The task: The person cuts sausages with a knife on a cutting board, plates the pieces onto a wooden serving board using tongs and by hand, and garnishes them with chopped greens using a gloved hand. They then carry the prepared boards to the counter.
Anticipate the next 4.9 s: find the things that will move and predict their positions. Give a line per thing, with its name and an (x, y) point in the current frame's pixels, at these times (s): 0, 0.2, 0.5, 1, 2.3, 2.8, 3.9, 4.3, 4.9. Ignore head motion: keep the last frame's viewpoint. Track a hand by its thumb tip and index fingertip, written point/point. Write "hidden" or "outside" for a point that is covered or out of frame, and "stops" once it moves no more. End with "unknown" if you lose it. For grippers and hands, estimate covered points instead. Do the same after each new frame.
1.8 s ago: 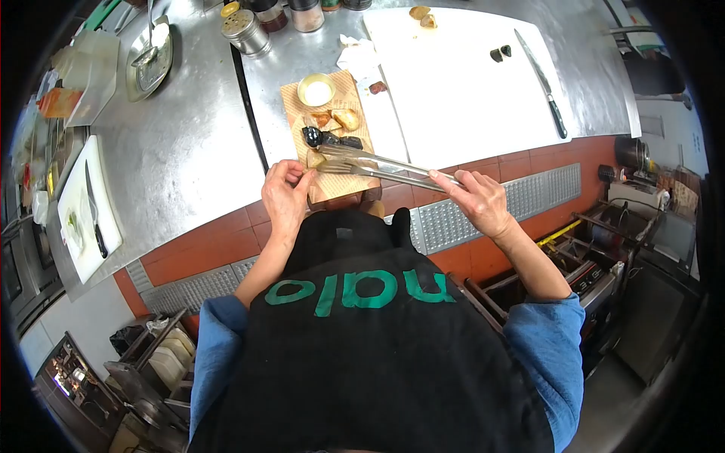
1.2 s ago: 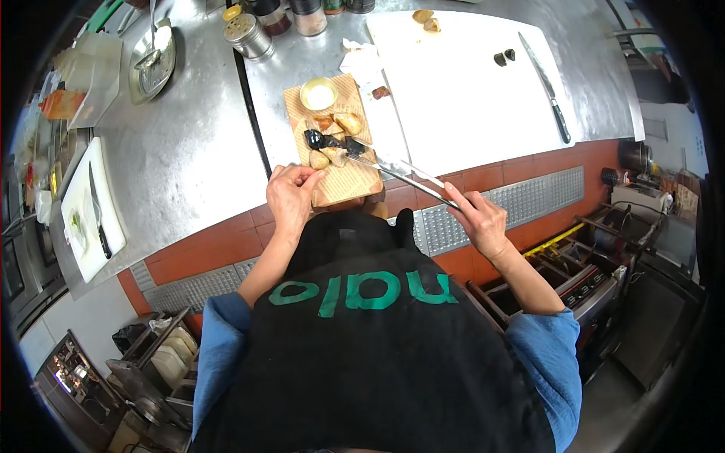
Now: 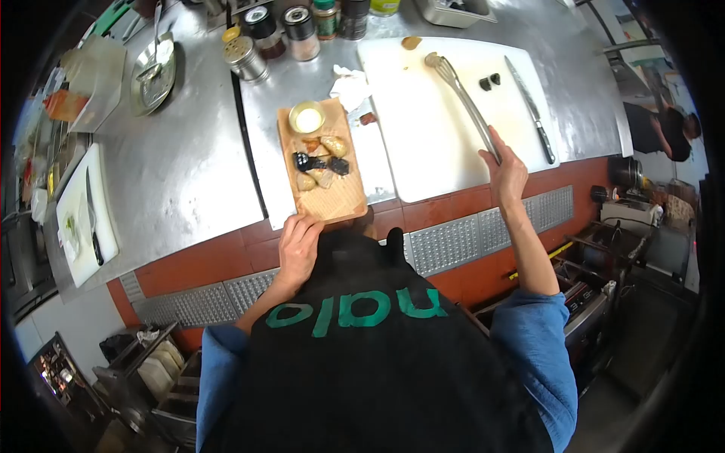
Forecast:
metal tongs: (469, 104) (470, 115) (473, 112) (471, 116) (380, 204) (506, 126) (364, 218) (514, 120) (370, 236)
light brown sausage piece: (433, 60) (430, 62) (430, 65) (438, 79) (335, 186) stops
black blood sausage piece: (485, 84) (485, 84) (485, 84) (485, 84) (485, 84) (485, 84) (312, 202) stops
black blood sausage piece: (495, 79) (495, 79) (495, 79) (495, 79) (495, 79) (495, 79) (495, 79) (495, 79) (333, 196)
left hand: (320, 231)/(323, 222) (318, 232)/(320, 224) (307, 219)/(294, 216) (302, 217)/(298, 220) (304, 220)/(295, 216) stops
right hand: (483, 154)/(492, 129) (485, 167)/(494, 141) (481, 160)/(498, 132) (480, 166)/(489, 140) (437, 234)/(425, 213) (508, 178)/(526, 155) (434, 238)/(414, 220) (517, 163)/(533, 142) (400, 288)/(409, 262)

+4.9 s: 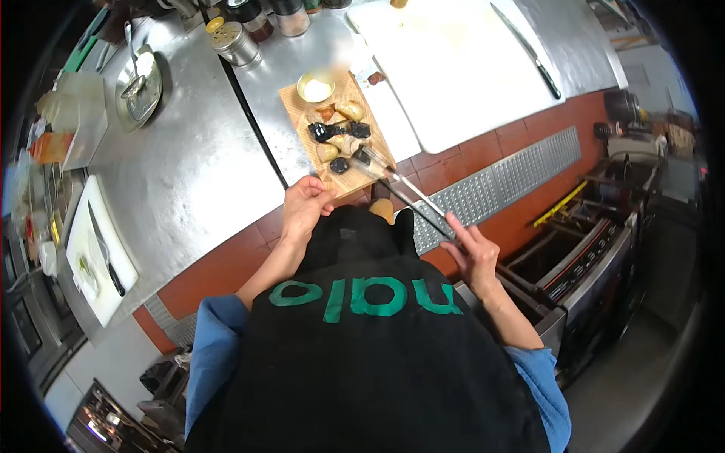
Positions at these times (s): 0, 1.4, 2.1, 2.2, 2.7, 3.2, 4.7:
metal tongs: (406, 193) (393, 206) (429, 27) (431, 32) (426, 197) (401, 204) (464, 36)
golden brown sausage end piece: (399, 3) (399, 3) (399, 3) (400, 3) (393, 152) (374, 162) (371, 159)
left hand: (335, 190)/(324, 189) (339, 177)/(322, 187) (334, 190)/(321, 189) (334, 190)/(321, 189) (329, 186)/(320, 189) (330, 185)/(321, 186) (339, 199)/(347, 198)
right hand: (446, 241)/(452, 211) (432, 254)/(435, 232) (442, 64)/(454, 48) (448, 72)/(458, 56) (446, 253)/(458, 225) (414, 260)/(434, 233) (465, 61)/(473, 40)

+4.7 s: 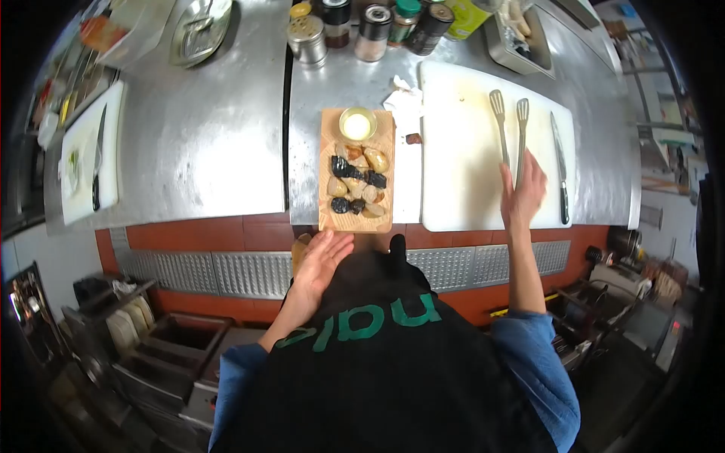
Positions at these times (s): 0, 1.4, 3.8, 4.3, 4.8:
wooden serving board: (357, 171) (169, 201) (70, 197) stops
small metal sauce cup: (358, 125) (150, 151) (63, 173) stops
light brown sausage piece: (355, 187) (164, 209) hidden hidden hidden
light brown sausage piece: (372, 195) (184, 211) hidden hidden hidden
golden brown sausage end piece: (374, 210) (187, 233) hidden hidden hidden
black blood sausage piece: (340, 205) (166, 226) hidden hidden hidden
black blood sausage piece: (357, 206) (170, 228) hidden hidden hidden
left hand: (329, 232)/(337, 233) (157, 265)/(162, 256) (77, 212)/(81, 211) (76, 202)/(79, 201) (52, 201)/(39, 171)
right hand: (500, 163)/(518, 148) (174, 127)/(177, 126) unknown

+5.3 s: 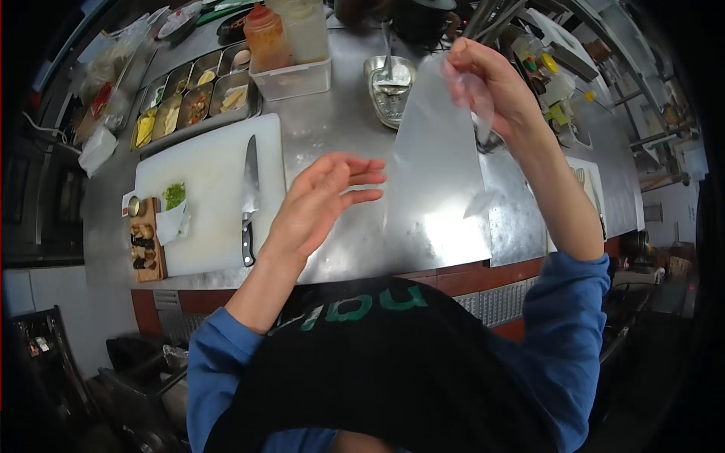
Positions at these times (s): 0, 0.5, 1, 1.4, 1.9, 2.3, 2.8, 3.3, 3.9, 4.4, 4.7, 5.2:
clear plastic glove: (439, 142) (415, 150) (412, 159) (400, 174) (399, 192) (394, 156) (420, 189) (407, 206) (412, 219) (366, 156) (352, 156) (338, 134)
left hand: (359, 182)/(366, 146) (365, 168)/(368, 151) (376, 172)/(369, 161) (363, 177)/(358, 187) (349, 174)/(361, 188) (376, 185)/(391, 189) (404, 223)/(388, 209) (390, 203)/(392, 203) (413, 239)/(412, 236) (386, 215)/(370, 203) (345, 178)/(334, 178) (311, 182)/(300, 190)
right hand: (456, 61)/(457, 69) (428, 49)/(435, 64) (412, 82)/(410, 88) (414, 108)/(434, 95) (408, 183)/(415, 177) (403, 212)/(402, 195) (428, 203)/(420, 207) (418, 214)/(418, 201) (375, 257)/(372, 249) (385, 145)/(360, 144) (363, 135)/(340, 132) (345, 122)/(335, 107)

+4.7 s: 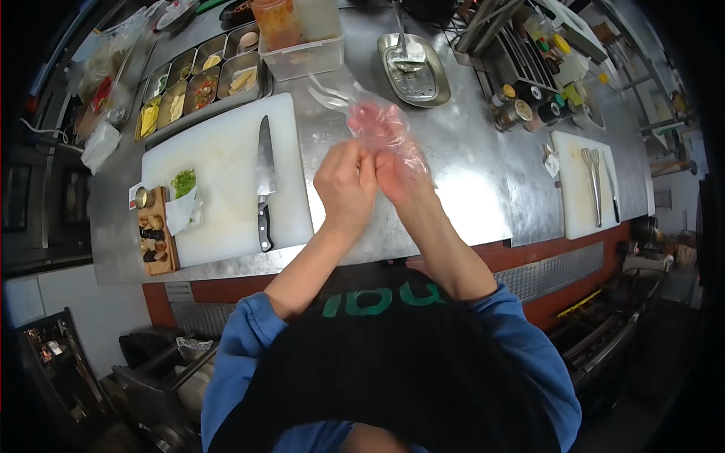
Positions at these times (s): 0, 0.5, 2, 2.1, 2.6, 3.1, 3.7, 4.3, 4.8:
clear plastic glove: (379, 130) (363, 108) hidden hidden hidden hidden hidden hidden hidden
green pickle slices: hidden hidden (151, 89) (151, 89) (178, 75) (183, 74) (115, 150) (141, 251) (132, 228)
left hand: (371, 154)/(361, 154) (337, 158)/(325, 167) (141, 232)/(140, 223) (122, 262)/(120, 256) (219, 361)/(221, 362) (188, 336)/(192, 338) (159, 310)/(163, 310) (152, 274)/(144, 266) (151, 271)/(146, 264)
right hand: (393, 107)/(366, 105) (372, 95)/(358, 81) (144, 106)/(152, 104) (153, 79)/(161, 77) (193, 71)/(185, 69) (194, 72)/(195, 70) (125, 143)/(126, 139) (146, 249)/(140, 245) (135, 229)/(133, 223)

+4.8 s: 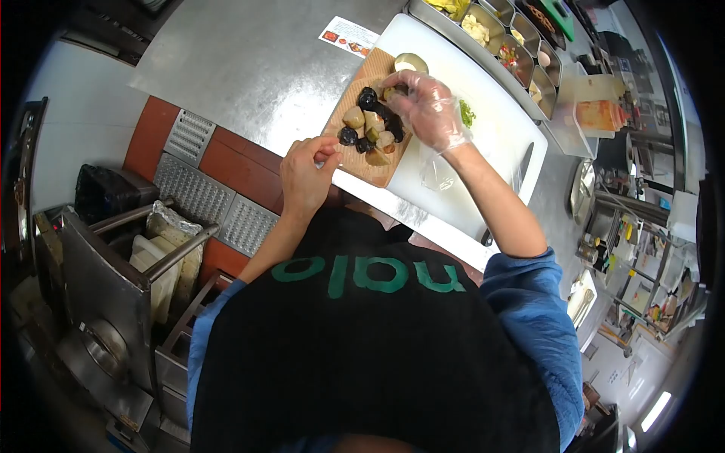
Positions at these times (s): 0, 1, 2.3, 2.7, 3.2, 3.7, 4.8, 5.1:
small metal sauce cup: (410, 67) (410, 67) (410, 67) (410, 67) (417, 68) (371, 30) (422, 80) (421, 81)
green pickle slices: (392, 93) (390, 118) (387, 130) stops
left hand: (337, 157)/(333, 139) (337, 148)/(331, 138) (329, 119)/(326, 118) (328, 117)/(325, 116) (397, 67)/(432, 60) (365, 44)/(383, 13) (394, 67)/(410, 67) (392, 64)/(408, 60)
right hand: (396, 100)/(391, 86) (400, 131)/(390, 103) (393, 104)/(398, 81) (388, 97)/(396, 83) (435, 105)/(421, 86) (401, 84)/(382, 72) (446, 102)/(444, 88) (442, 94)/(437, 81)

